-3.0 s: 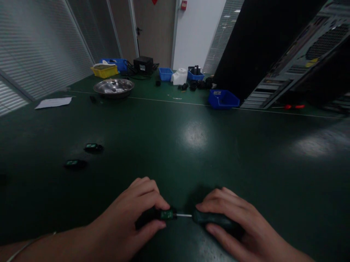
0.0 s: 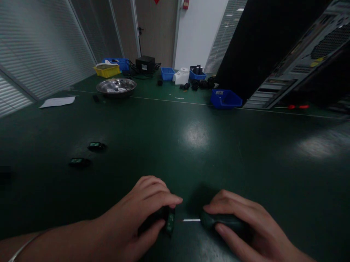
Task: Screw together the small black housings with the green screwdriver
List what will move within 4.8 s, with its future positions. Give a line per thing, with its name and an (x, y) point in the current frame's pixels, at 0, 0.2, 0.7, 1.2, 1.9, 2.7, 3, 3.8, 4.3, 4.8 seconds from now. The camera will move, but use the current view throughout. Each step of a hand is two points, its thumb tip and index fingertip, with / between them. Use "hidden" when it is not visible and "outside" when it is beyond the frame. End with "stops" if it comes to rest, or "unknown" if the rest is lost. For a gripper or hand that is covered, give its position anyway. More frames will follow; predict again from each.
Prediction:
green screwdriver: (217, 221) (216, 221) (216, 218) (216, 218) (215, 218) (214, 219) (214, 220) (215, 220) (217, 213) (216, 208)
small black housing with green circuit board: (171, 221) (173, 228) (173, 213) (173, 213) (173, 214) (173, 218) (173, 218) (171, 215) stops
left hand: (157, 220)/(185, 208) (161, 222)/(181, 219) (160, 213)/(170, 212) (161, 213)/(169, 212) (162, 215)/(169, 213) (160, 216)/(168, 216) (159, 217)/(168, 217) (161, 218)/(168, 215) (162, 222)/(173, 190) (150, 220)/(161, 211)
right hand: (220, 225)/(206, 214) (219, 225)/(206, 214) (218, 222)/(207, 214) (217, 220)/(207, 215) (216, 223)/(207, 217) (218, 227)/(208, 226) (217, 228)/(207, 218) (219, 225)/(209, 220) (220, 220)/(211, 209) (219, 212)/(211, 202)

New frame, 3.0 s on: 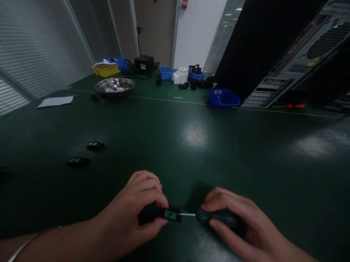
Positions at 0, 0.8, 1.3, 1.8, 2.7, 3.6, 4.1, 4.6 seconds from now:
green screwdriver: (212, 217) (213, 217) (215, 210) (214, 205) (215, 205) (214, 206) (214, 207) (214, 212)
left hand: (158, 214)/(167, 214) (159, 216)/(166, 213) (161, 220)/(172, 188) (149, 217)/(159, 208) (160, 202)/(167, 205) (163, 210)/(172, 219) (163, 222)/(177, 218) (159, 220)/(173, 221)
right hand: (215, 224)/(205, 215) (217, 222)/(207, 217) (217, 217)/(209, 206) (216, 208)/(209, 199) (214, 209)/(206, 201) (214, 210)/(205, 200) (212, 209)/(204, 201) (215, 215)/(206, 206)

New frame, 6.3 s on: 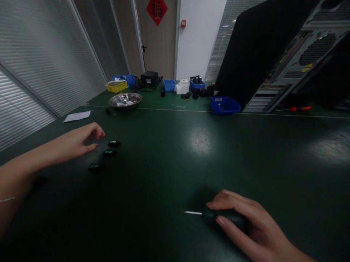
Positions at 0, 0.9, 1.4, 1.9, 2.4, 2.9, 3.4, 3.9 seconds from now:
green screwdriver: (217, 217) (218, 213) (213, 209) (212, 210) (209, 214) (212, 218) stops
small black housing with green circuit board: (96, 167) (176, 209) (177, 210) (177, 211) (174, 212) (177, 215) stops
left hand: (99, 139)/(103, 139) (170, 215)/(178, 212) (170, 212)/(178, 210) (172, 214)/(179, 210) (172, 215)/(182, 210) (176, 221)/(185, 215) (176, 221)/(185, 214) (173, 219)/(184, 213)
right hand: (220, 219)/(210, 208) (219, 217)/(210, 209) (216, 214)/(207, 205) (216, 217)/(207, 206) (210, 222)/(195, 205) (211, 223)/(195, 207) (210, 224)/(196, 211) (216, 224)/(201, 213)

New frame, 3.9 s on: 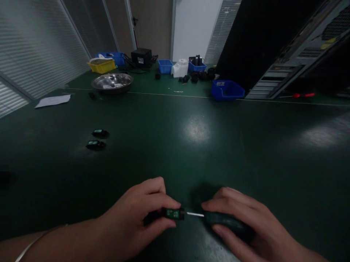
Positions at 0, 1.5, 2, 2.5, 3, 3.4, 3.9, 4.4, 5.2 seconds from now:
green screwdriver: (219, 220) (219, 227) (220, 228) (222, 228) (224, 231) (224, 231) (223, 225) (222, 223) (221, 222)
small black housing with green circuit board: (174, 213) (175, 216) (176, 218) (177, 219) (178, 222) (179, 224) (177, 214) stops
left hand: (171, 219)/(184, 212) (169, 220)/(184, 216) (170, 221)/(185, 219) (173, 221)/(187, 219) (174, 224)/(188, 219) (175, 226)/(189, 222) (174, 222)/(185, 211) (173, 223)/(183, 211) (173, 226)/(182, 215)
right hand: (221, 226)/(205, 214) (218, 227)/(200, 218) (221, 233)/(202, 222) (218, 235)/(205, 220) (219, 236)/(203, 222) (222, 238)/(205, 218) (221, 234)/(207, 216) (217, 231)/(202, 216) (216, 229)/(202, 215)

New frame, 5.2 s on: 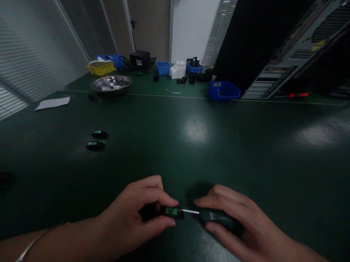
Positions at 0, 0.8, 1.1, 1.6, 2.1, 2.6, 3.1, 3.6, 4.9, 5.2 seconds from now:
green screwdriver: (214, 216) (221, 221) (222, 226) (218, 233) (219, 221) (215, 214) (208, 206) (209, 211) (203, 226) (202, 229)
small black housing with green circuit board: (173, 212) (171, 227) (169, 225) (170, 221) (172, 223) (170, 224) (168, 231) (171, 228) (165, 211) (163, 214)
left hand: (170, 222)/(178, 211) (169, 238)/(178, 225) (168, 236)/(176, 222) (170, 234)/(177, 218) (175, 241)/(179, 219) (174, 242)/(178, 218) (172, 250)/(178, 230) (172, 248)/(180, 226) (169, 224)/(173, 212) (168, 226)/(173, 214)
right hand: (210, 223)/(196, 210) (215, 229)/(200, 208) (215, 230)/(201, 212) (214, 239)/(200, 219) (216, 233)/(202, 210) (212, 222)/(200, 203) (207, 217)/(196, 199) (205, 220)/(195, 198) (197, 235)/(179, 219) (195, 235)/(180, 221)

